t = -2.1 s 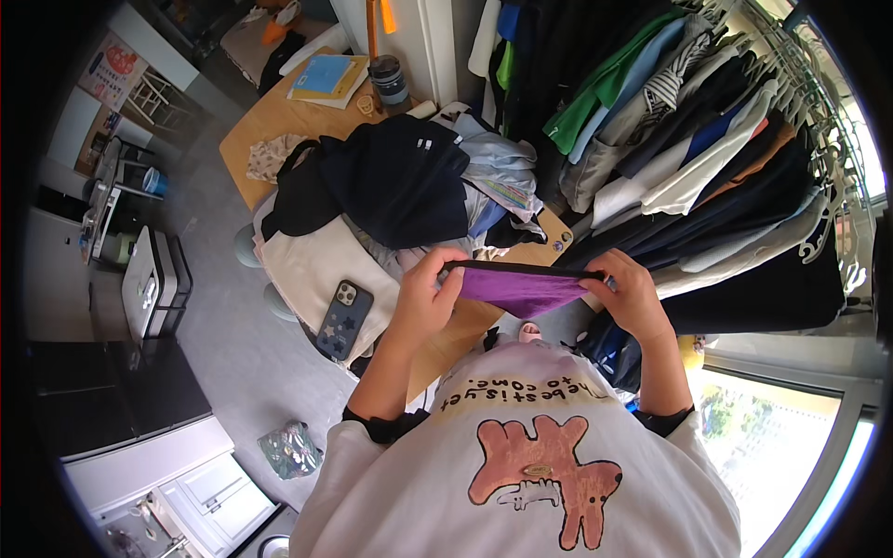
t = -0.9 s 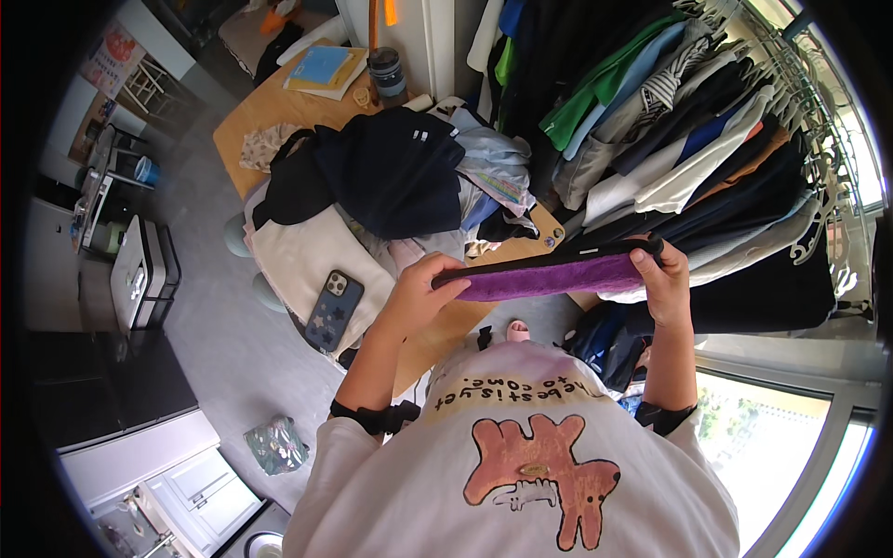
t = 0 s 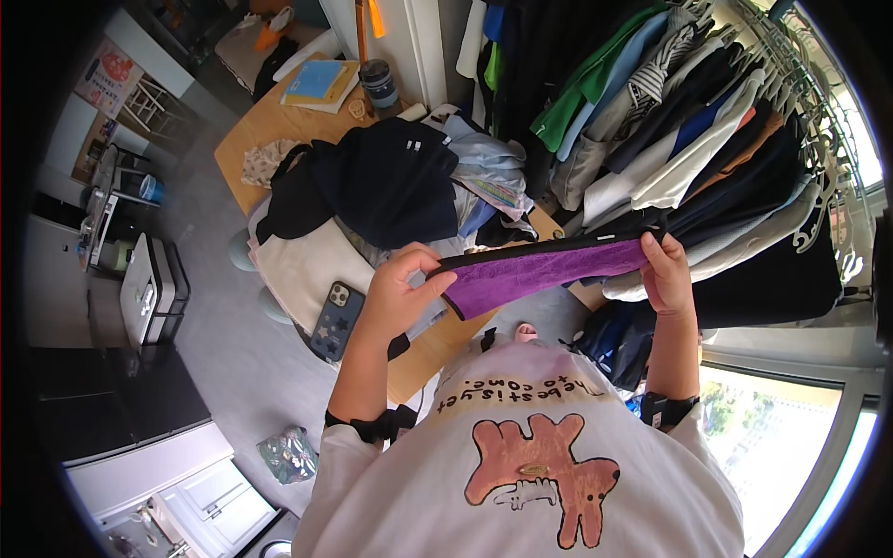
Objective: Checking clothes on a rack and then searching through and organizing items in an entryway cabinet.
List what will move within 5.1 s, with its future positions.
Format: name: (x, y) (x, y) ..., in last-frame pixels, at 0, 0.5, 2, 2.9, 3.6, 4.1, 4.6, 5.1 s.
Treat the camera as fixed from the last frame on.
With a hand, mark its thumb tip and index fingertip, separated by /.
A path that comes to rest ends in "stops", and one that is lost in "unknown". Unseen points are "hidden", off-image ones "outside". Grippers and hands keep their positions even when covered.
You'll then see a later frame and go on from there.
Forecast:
purple cloth with black trim: (537, 269) (526, 266) (538, 289) (548, 310) (531, 299) (504, 277) (534, 280) (540, 291)
left hand: (451, 280)/(439, 276) (437, 258)/(427, 249) (450, 376)/(449, 366) (519, 307)/(526, 286) (523, 286)/(517, 259) (477, 251)/(467, 235) (523, 274)/(518, 252) (506, 328)/(480, 271)
right hand: (645, 234)/(636, 232) (631, 227)/(620, 227) (617, 239)/(611, 222) (554, 284)/(526, 275) (548, 272)/(546, 252) (565, 303)/(575, 280) (538, 297)/(547, 207) (579, 286)/(586, 261)

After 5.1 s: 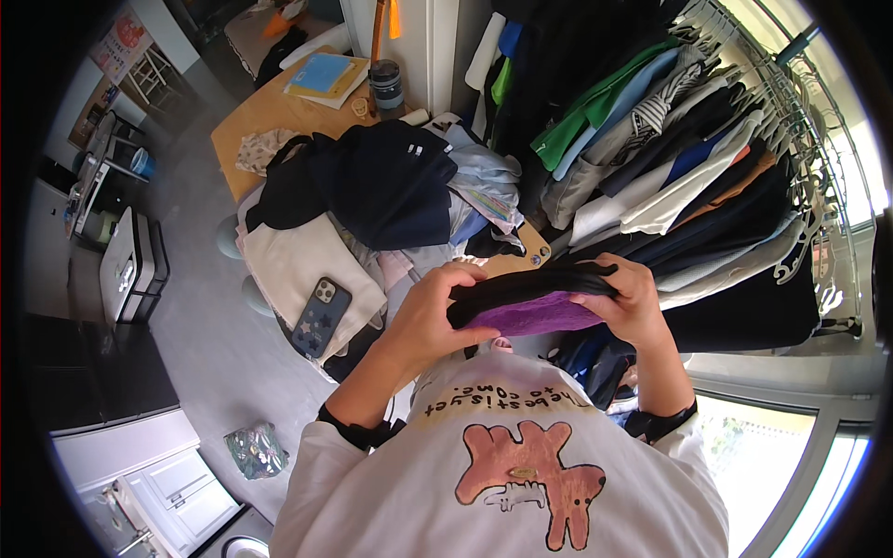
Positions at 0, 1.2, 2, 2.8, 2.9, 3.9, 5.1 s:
purple cloth with black trim: (533, 303) (527, 336) (492, 302) (506, 317) (505, 317) (468, 307) (270, 269)
left hand: (496, 336)/(476, 278) (477, 331)/(482, 298) (441, 284)/(427, 274) (478, 344)/(470, 314) (477, 345)/(469, 318) (477, 318)/(476, 294) (309, 302)/(282, 268)
right hand: (571, 301)/(579, 277) (610, 292)/(606, 278) (551, 271)/(545, 269) (529, 320)/(517, 301) (530, 319)/(518, 300) (545, 290)/(539, 271) (342, 254)/(347, 228)

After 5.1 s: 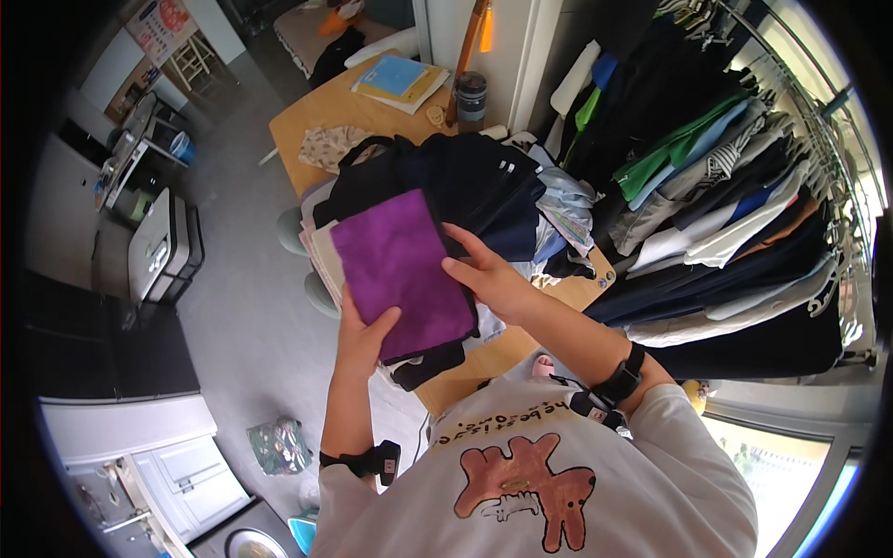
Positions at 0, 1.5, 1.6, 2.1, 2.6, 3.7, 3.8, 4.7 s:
purple cloth with black trim: (402, 273) (365, 257) (360, 256) (354, 252) (354, 253) (357, 266) stops
left hand: (399, 308)/(367, 270) (416, 294)/(400, 259) (413, 293)/(399, 258) (404, 280)/(395, 247) (410, 281)/(394, 247) (728, 296)/(732, 261) (750, 296)/(756, 263) (799, 264)/(809, 231)
right hand: (448, 263)/(445, 237) (520, 319)/(510, 316) (518, 318)/(508, 316) (517, 309)/(507, 310) (526, 303)/(517, 301) (815, 300)/(831, 295) (812, 298)/(830, 293) (797, 275)/(819, 261)

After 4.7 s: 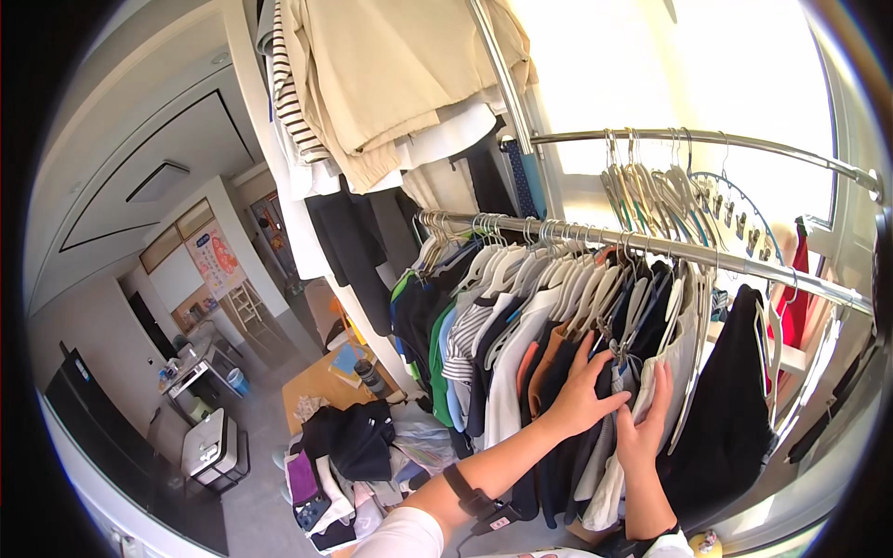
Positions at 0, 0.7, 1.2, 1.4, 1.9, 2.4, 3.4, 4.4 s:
beige jacket: (398, 77) (398, 77) (398, 77) (398, 77) (356, 84) (334, 96) (401, 68) (402, 85)
black and white striped top: (289, 98) (289, 98) (289, 98) (289, 98) (289, 98) (289, 98) (289, 98) (344, 54)
left hand: (622, 396)/(614, 350) (655, 412)/(670, 368) (458, 232)/(453, 202) (376, 161)/(380, 132) (347, 154)/(352, 146) (348, 124)/(300, 110) (409, 67)/(353, 38) (439, 101)/(417, 84)
right hand: (627, 409)/(659, 365) (660, 426)/(681, 388) (609, 427)/(606, 406) (582, 411)/(574, 395) (558, 373)/(551, 359) (557, 366)/(552, 354) (557, 368)/(552, 358) (435, 168)/(452, 87)

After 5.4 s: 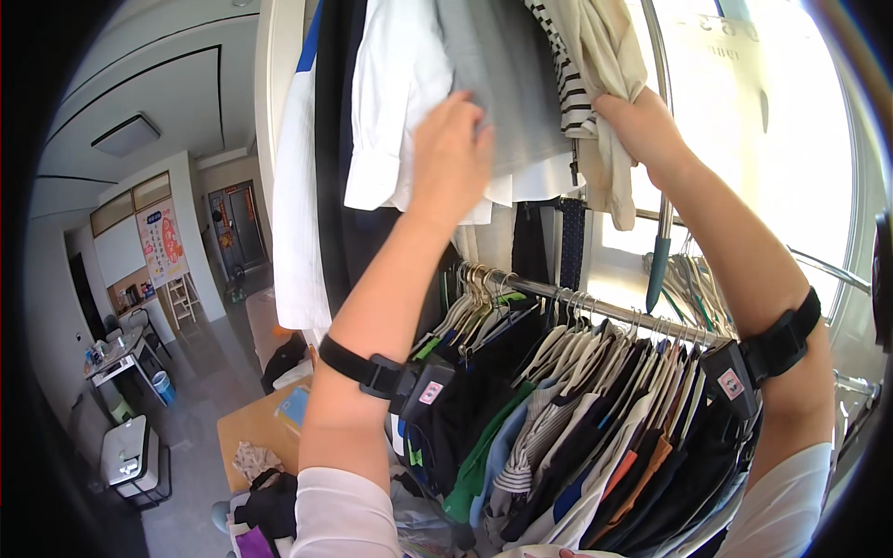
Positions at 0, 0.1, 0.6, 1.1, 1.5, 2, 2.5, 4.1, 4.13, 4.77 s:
beige jacket: (611, 84) (591, 83) (663, 99) (695, 101) (635, 90) (645, 62) (656, 52) (609, 55) (607, 55) (616, 59)
black and white striped top: (569, 77) (551, 80) hidden hidden hidden hidden (602, 4) outside outside outside
grey garment: (509, 84) (497, 69) (601, 92) (625, 93) (602, 81) hidden hidden hidden hidden hidden
white button-up shirt: (395, 105) (395, 105) (425, 114) (506, 107) (570, 96) (592, 114) (595, 100) (584, 75) stops
navy sweatshirt: (352, 98) (352, 98) (352, 98) (352, 98) (352, 98) (352, 98) (477, 67) (511, 70) stops
white jacket with blue stripe: (296, 202) (296, 202) (296, 202) (296, 202) (296, 202) (296, 202) (296, 202) (296, 202) (296, 202) (311, 167)
left hand: (490, 127)/(472, 105) (537, 123)/(523, 107) (412, 38)/(350, 12) (520, 112)/(489, 104) (579, 79)/(561, 70) (550, 72)/(491, 16) (510, 138)/(471, 94) (588, 186)/(563, 125) (589, 188)/(565, 127) (375, 166)/(299, 157)
right hand: (597, 96)/(599, 91) (572, 89)/(574, 86) (641, 84)/(639, 82) (677, 92)/(675, 89) (606, 94)/(617, 89) (626, 110)/(628, 91) (634, 108)/(646, 86) (578, 122)/(604, 90) (577, 124)/(603, 90) (586, 130)/(604, 93)

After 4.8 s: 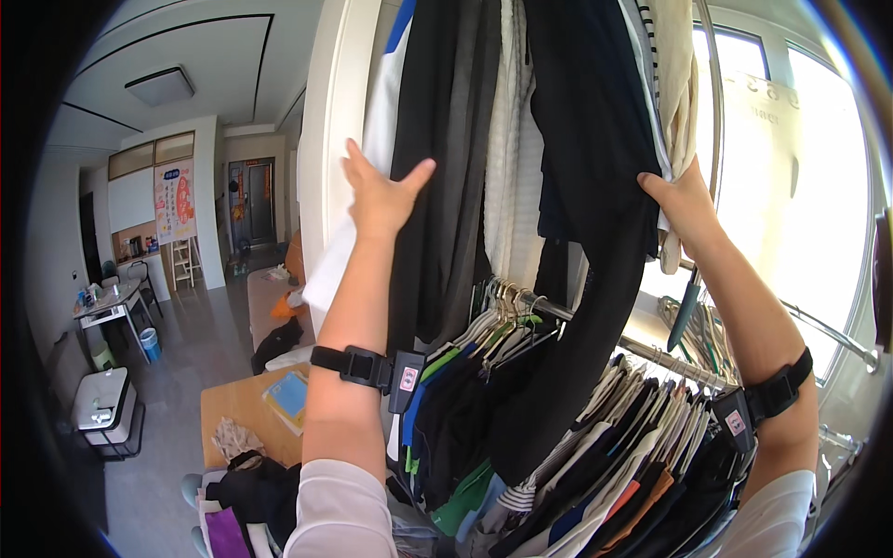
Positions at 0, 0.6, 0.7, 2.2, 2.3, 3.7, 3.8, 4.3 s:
black and white striped top: (650, 35) (656, 65) (655, 74) hidden hidden hidden hidden hidden
navy sweatshirt: (600, 112) (610, 132) (608, 141) hidden hidden hidden hidden hidden
white jacket with blue stripe: (374, 153) (494, 157) (481, 167) hidden hidden hidden hidden hidden
left hand: (433, 167)/(356, 141) (528, 234)/(521, 186) (508, 232)/(499, 185) outside outside outside outside unknown
right hand: (647, 175)/(666, 142) (645, 177)/(666, 149) (643, 177)/(664, 151) outside/(504, 540) outside/(469, 555) outside outside outside

